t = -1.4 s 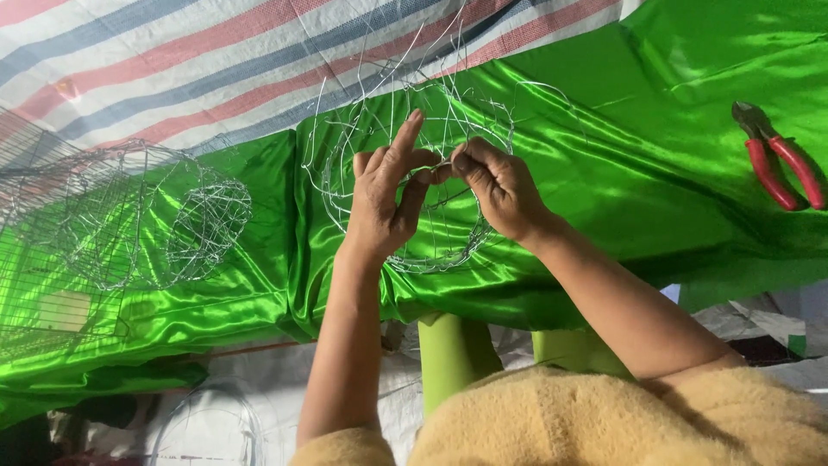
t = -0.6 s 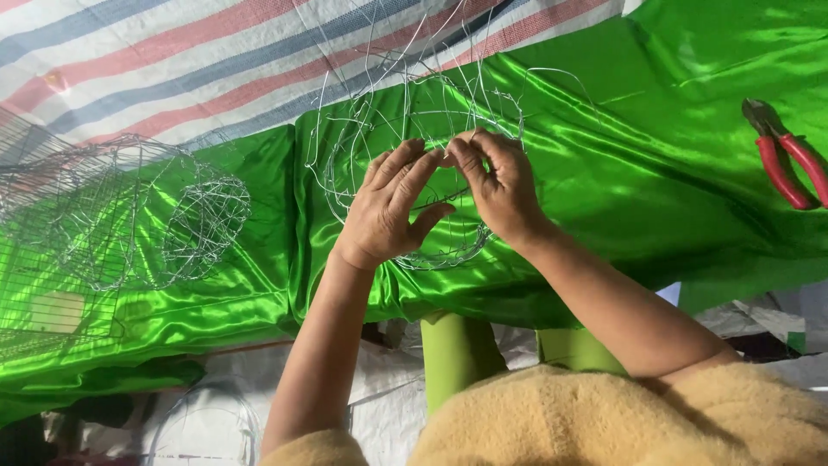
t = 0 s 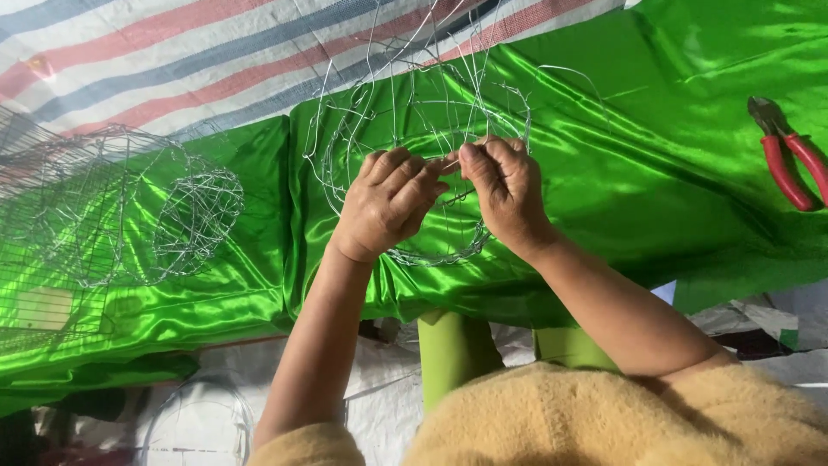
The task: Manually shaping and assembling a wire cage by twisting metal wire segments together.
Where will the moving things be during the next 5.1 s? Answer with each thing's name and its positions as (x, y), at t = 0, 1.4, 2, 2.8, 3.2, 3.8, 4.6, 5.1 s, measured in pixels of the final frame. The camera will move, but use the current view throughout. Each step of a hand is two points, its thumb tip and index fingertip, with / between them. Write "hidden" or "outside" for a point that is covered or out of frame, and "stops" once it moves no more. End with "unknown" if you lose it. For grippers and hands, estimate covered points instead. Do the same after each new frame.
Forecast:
unfinished silver wire cage with loose ends: (422, 164) (418, 170) (414, 169) (424, 170) (426, 163) (423, 163) (502, 140) (519, 98)
left hand: (446, 186)/(444, 165) (449, 177)/(452, 167) (451, 173)/(446, 171) (468, 195)/(475, 187) (448, 181)/(428, 137) (429, 150)/(420, 110) (423, 137)/(389, 96) (336, 257)/(326, 237)
right hand: (468, 146)/(464, 175) (463, 149)/(456, 150) (490, 218)/(481, 196) (414, 100)/(411, 108) (531, 76)/(538, 67) (465, 163)/(460, 153) (470, 162)/(487, 166) (528, 138)/(545, 142)

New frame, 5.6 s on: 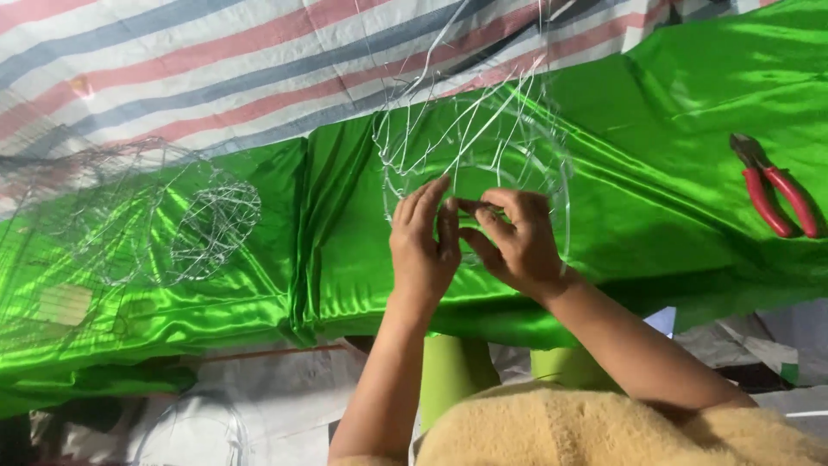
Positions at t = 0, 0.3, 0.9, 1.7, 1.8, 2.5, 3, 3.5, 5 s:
unfinished silver wire cage with loose ends: (475, 168) (474, 170) (455, 168) (442, 184) (444, 184) (445, 174) (453, 174) (464, 178) (448, 147)
left hand: (448, 204)/(448, 180) (451, 202)/(444, 181) (454, 210)/(437, 159) (411, 146)/(406, 160) (426, 150)/(421, 154) (444, 159)/(454, 164) (475, 170)/(470, 167) (479, 158)/(481, 164) (411, 165)/(417, 176)
right hand: (469, 224)/(478, 216) (528, 264)/(530, 247) (497, 186)/(524, 104) (460, 170)/(464, 164) (456, 183)/(462, 173) (470, 206)/(480, 141) (479, 189)/(488, 145) (490, 240)/(495, 221) (493, 227)/(510, 149)

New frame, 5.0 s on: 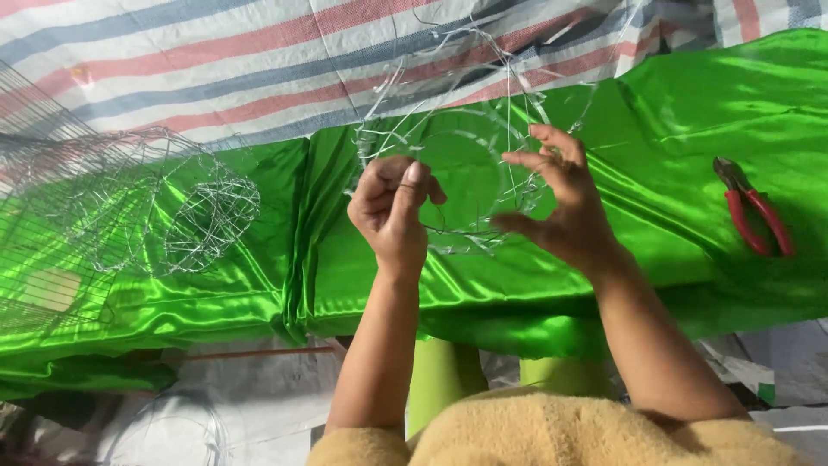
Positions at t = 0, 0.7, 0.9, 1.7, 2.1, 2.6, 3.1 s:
unfinished silver wire cage with loose ends: (453, 149) (494, 143) (492, 143) (482, 174) (496, 163) (493, 155) (465, 156)
left hand: (417, 164)/(422, 175) (501, 208)/(512, 187) (515, 178)/(493, 122) (585, 236)/(374, 379) (512, 252)/(519, 245) (506, 187)/(478, 150) (488, 137)/(509, 151)
right hand: (490, 229)/(510, 156) (513, 187)/(513, 168) (506, 196)/(507, 174) (608, 198)/(601, 202) (545, 224)/(558, 203) (517, 206)/(512, 176) (524, 166)/(511, 154)

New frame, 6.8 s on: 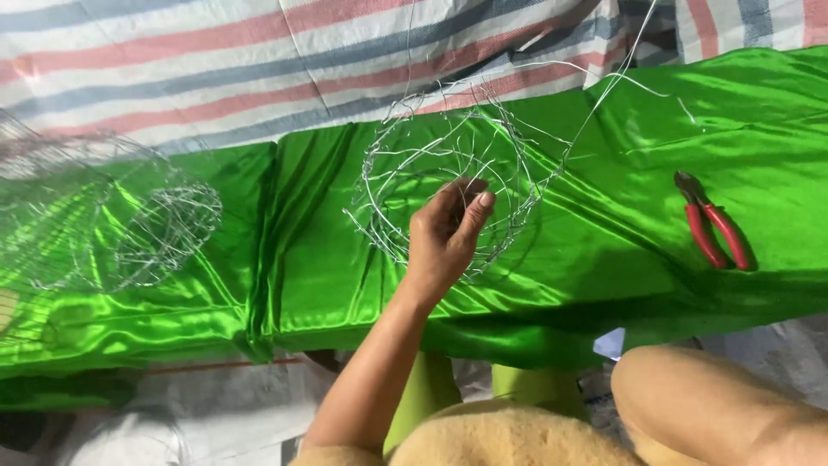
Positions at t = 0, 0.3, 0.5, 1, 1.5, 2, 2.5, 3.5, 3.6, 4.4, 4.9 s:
unfinished silver wire cage with loose ends: (446, 185) (442, 181) (443, 184) (438, 178) (434, 172) (465, 169) (449, 174) (449, 184) stops
left hand: (493, 199)/(485, 185) (484, 196)/(478, 185) (479, 194)/(476, 198) (461, 175)/(449, 180) (431, 207)/(422, 185) (401, 199)/(398, 193) (414, 230)/(417, 224) (466, 152)/(475, 145) (473, 156)/(481, 149) (424, 131)/(422, 143) (430, 144)/(424, 126)

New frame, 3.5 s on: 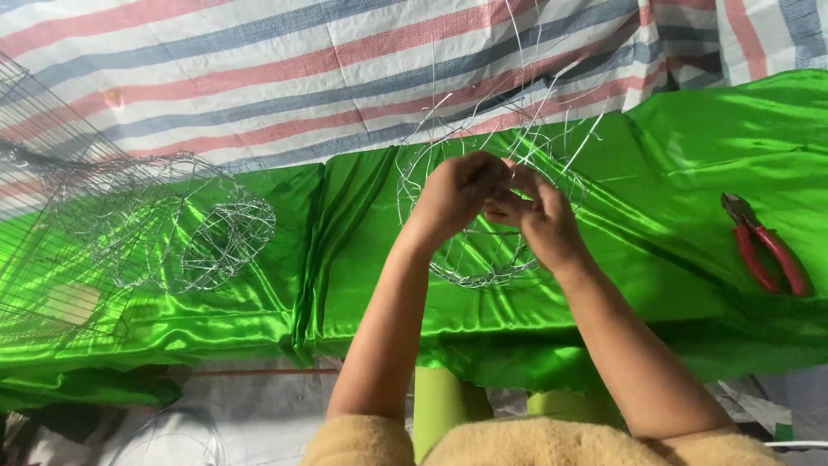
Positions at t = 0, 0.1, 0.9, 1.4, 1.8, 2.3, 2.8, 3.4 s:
left hand: (501, 171)/(510, 164) (508, 174)/(515, 168) (462, 152)/(459, 163) (467, 164)/(462, 147) (486, 200)/(499, 186) (492, 206)/(502, 186) (484, 206)/(502, 207) (503, 213)/(499, 196)
right hand: (497, 188)/(492, 170) (498, 197)/(498, 170) (503, 212)/(495, 171) (505, 206)/(505, 192) (511, 204)/(511, 192) (513, 200)/(516, 186) (516, 196)/(519, 187) (512, 202)/(510, 183)

